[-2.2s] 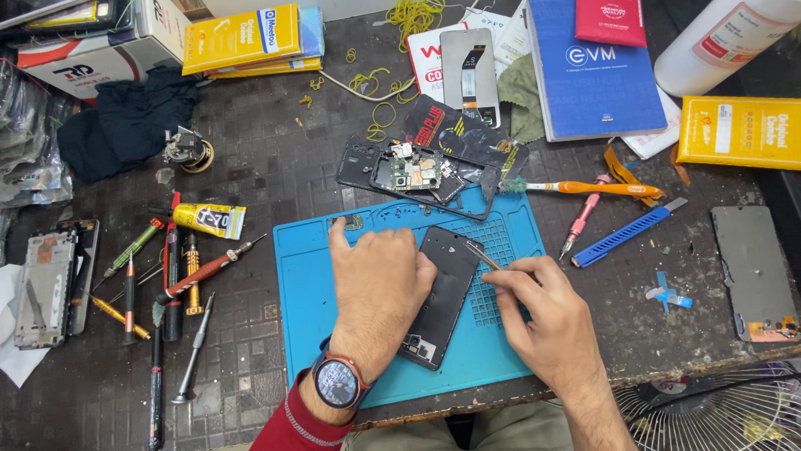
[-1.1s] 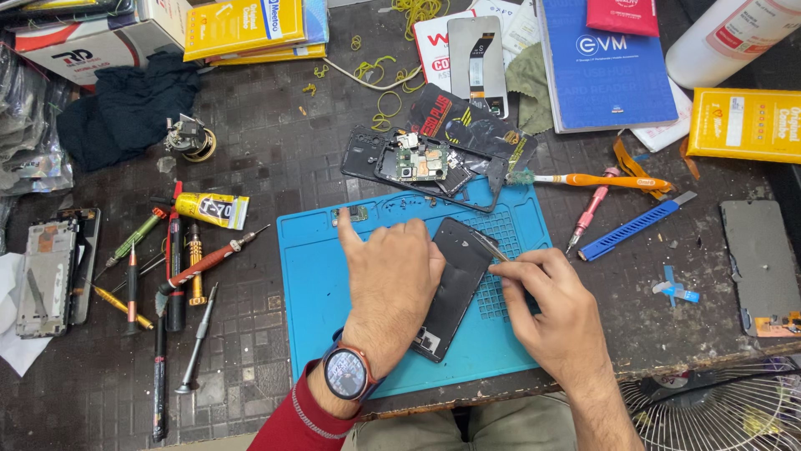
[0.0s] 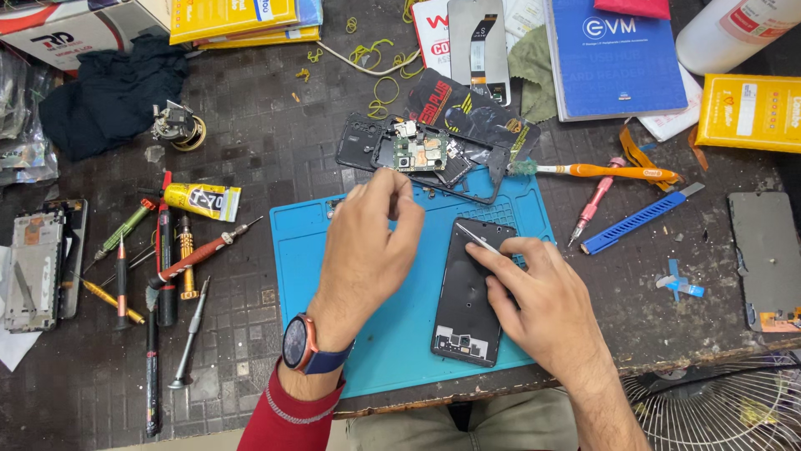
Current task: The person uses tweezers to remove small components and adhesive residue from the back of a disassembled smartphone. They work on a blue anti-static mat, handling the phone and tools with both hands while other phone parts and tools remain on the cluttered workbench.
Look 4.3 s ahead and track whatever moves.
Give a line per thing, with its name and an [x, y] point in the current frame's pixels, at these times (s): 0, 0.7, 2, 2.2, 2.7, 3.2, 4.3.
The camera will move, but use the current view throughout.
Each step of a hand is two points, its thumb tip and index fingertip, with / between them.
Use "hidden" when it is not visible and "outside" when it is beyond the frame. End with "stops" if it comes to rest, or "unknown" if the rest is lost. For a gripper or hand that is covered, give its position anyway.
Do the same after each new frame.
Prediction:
black smartphone frame: [473, 292] [472, 292] [479, 294] [477, 293] [480, 288] [465, 282] [513, 274]
metal tweezers: [491, 248] [498, 241] [501, 236] [510, 232] [545, 237] [563, 250] [619, 272]
left hand: [408, 197]/[404, 202] [453, 245]/[435, 247] [448, 236]/[437, 245] [443, 221]/[432, 235] [491, 247]/[457, 215] [476, 261]/[456, 227] [452, 287]/[463, 253]
right hand: [490, 285]/[472, 246] [492, 281]/[484, 244] [493, 280]/[490, 242] [507, 275]/[501, 245] [538, 256]/[538, 237] [574, 259]/[570, 219] [550, 274]/[598, 253]

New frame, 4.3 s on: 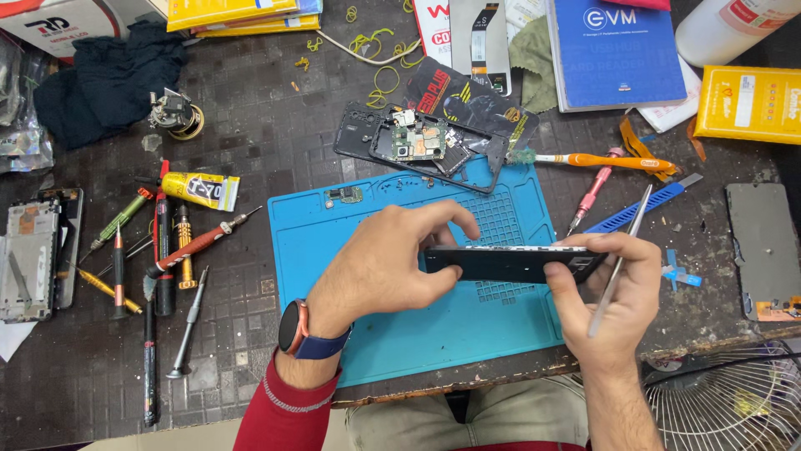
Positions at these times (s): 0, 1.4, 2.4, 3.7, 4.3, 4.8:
black smartphone frame: [513, 264] [489, 309] [452, 294] [475, 284] [462, 294] [458, 293]
metal tweezers: [619, 263] [591, 280] [539, 261] [528, 256] stops
left hand: [452, 277]/[463, 242] [491, 268]/[492, 253] [462, 250]/[458, 239] [464, 256]/[466, 248] [468, 231]/[455, 232] [464, 218]/[458, 220]
right hand: [549, 265]/[598, 244] [542, 261]/[550, 251] [528, 260]/[535, 251] [515, 253]/[522, 242] stops

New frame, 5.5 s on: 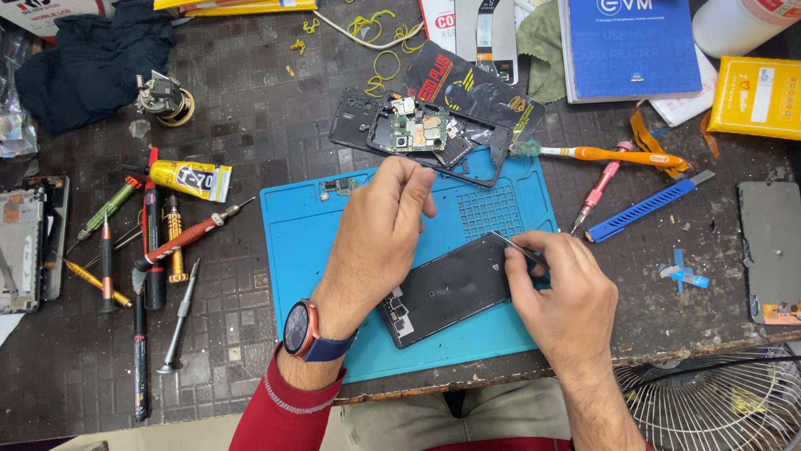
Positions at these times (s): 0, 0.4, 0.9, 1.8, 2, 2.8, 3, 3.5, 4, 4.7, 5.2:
black smartphone frame: [448, 289] [449, 290] [446, 292] [455, 294] [460, 297] [473, 287] [472, 289] [458, 286] stops
left hand: [427, 172]/[426, 193] [424, 169]/[427, 179] [429, 194]/[431, 182] [462, 247]/[451, 242] [463, 249]/[448, 246] [464, 255]/[451, 252] [463, 251]/[450, 254] [469, 249]/[465, 242] [463, 233]/[464, 233] [431, 207]/[418, 233] [456, 210]/[461, 214]
right hand: [513, 250]/[524, 243] [515, 250]/[525, 243] [521, 248]/[533, 243] [504, 256]/[516, 247] [505, 255]/[515, 246] [505, 257]/[514, 247] [512, 255]/[523, 244] [491, 260]/[526, 215] [493, 259]/[514, 240] [519, 248]/[522, 240] [518, 250]/[522, 242]

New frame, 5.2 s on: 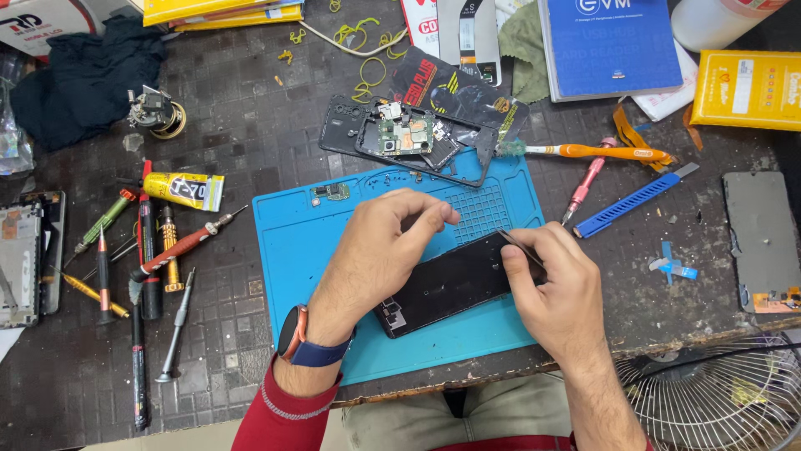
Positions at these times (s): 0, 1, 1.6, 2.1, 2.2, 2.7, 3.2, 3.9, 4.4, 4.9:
black smartphone frame: [451, 283] [462, 288] [487, 230] [446, 283] [441, 286] [419, 265] [412, 268] stops
metal tweezers: [527, 252] [565, 257] [582, 239] [561, 259] [567, 234] [601, 254] [639, 235] [573, 279] [568, 282] [558, 274]
left hand: [444, 208]/[449, 213] [486, 255]/[483, 235] [444, 236]/[443, 163] [430, 286]/[434, 263] [431, 291]/[431, 263] [423, 260]/[435, 230] [414, 261]/[442, 235] [410, 270]/[441, 242] stops
right hand: [507, 246]/[512, 239] [558, 258]/[547, 242] [553, 232]/[567, 220] [527, 252]/[533, 240] [563, 238]/[556, 228] [644, 258]/[649, 248] [638, 271]/[626, 262] [540, 274]/[557, 265] [534, 277]/[553, 270] [530, 271]/[539, 265]

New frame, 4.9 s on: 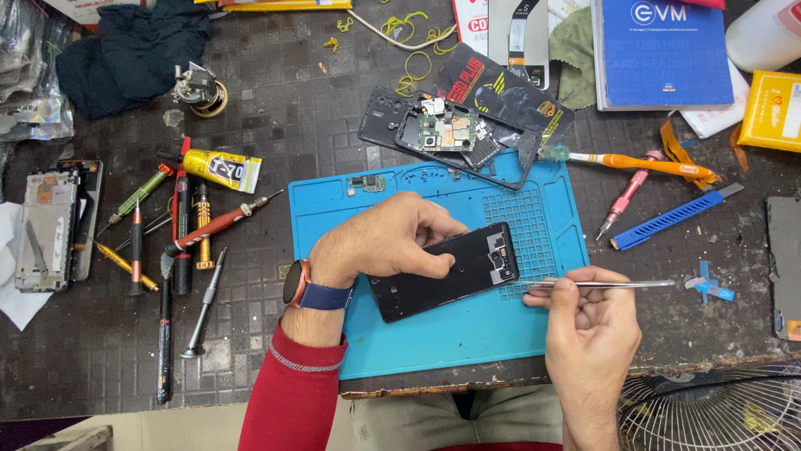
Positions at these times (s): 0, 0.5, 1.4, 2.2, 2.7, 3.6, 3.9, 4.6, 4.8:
black smartphone frame: [443, 272] [444, 271] [444, 270] [445, 271] [447, 271] [462, 268] [465, 269] [459, 275] [452, 273]
metal tweezers: [592, 284] [559, 289] [531, 312] [523, 315] [530, 314] [580, 272] [575, 272] [562, 264] [566, 265]
left hand: [446, 268]/[471, 245] [445, 268]/[472, 243] [445, 270]/[473, 244] [446, 270]/[474, 244] [450, 269]/[476, 244] [456, 271]/[489, 240] [462, 272]/[493, 243] [460, 275]/[489, 243] [455, 271]/[481, 240]
right hand: [563, 279]/[572, 274] [531, 290]/[541, 280] [499, 311]/[504, 301] [490, 317]/[497, 307] [497, 312]/[503, 308] [548, 280]/[547, 276] [535, 278]/[537, 281] [546, 276]/[540, 284] [549, 275]/[541, 285]

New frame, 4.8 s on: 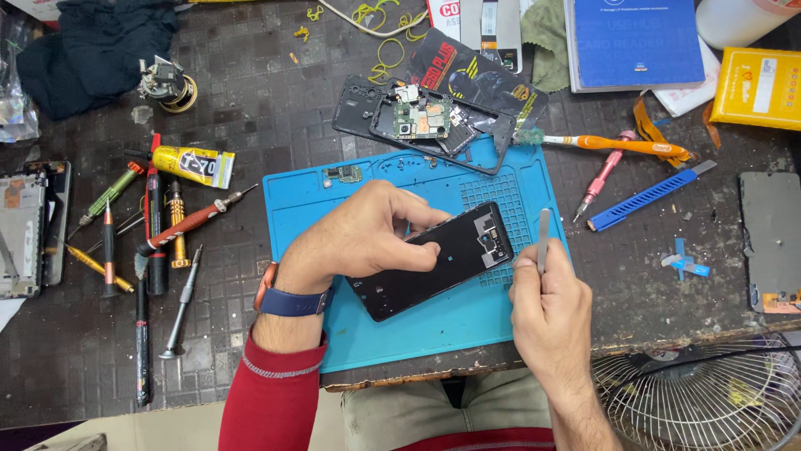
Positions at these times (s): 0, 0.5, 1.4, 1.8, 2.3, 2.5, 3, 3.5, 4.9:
black smartphone frame: [429, 261] [425, 256] [434, 263] [436, 266] [443, 269] [441, 267] [439, 263] [435, 255] [416, 257]
metal tweezers: [543, 248] [545, 251] [543, 261] [542, 273] [590, 272] [603, 265] [582, 314] [552, 340] [507, 220]
right hand: [527, 259]/[520, 270] [503, 263]/[508, 261] [518, 265]/[522, 269] [515, 272]/[529, 280] [557, 282]/[554, 289] [570, 278]/[567, 289] [549, 319]/[557, 339] [553, 357]/[560, 370] [488, 246]/[502, 250]

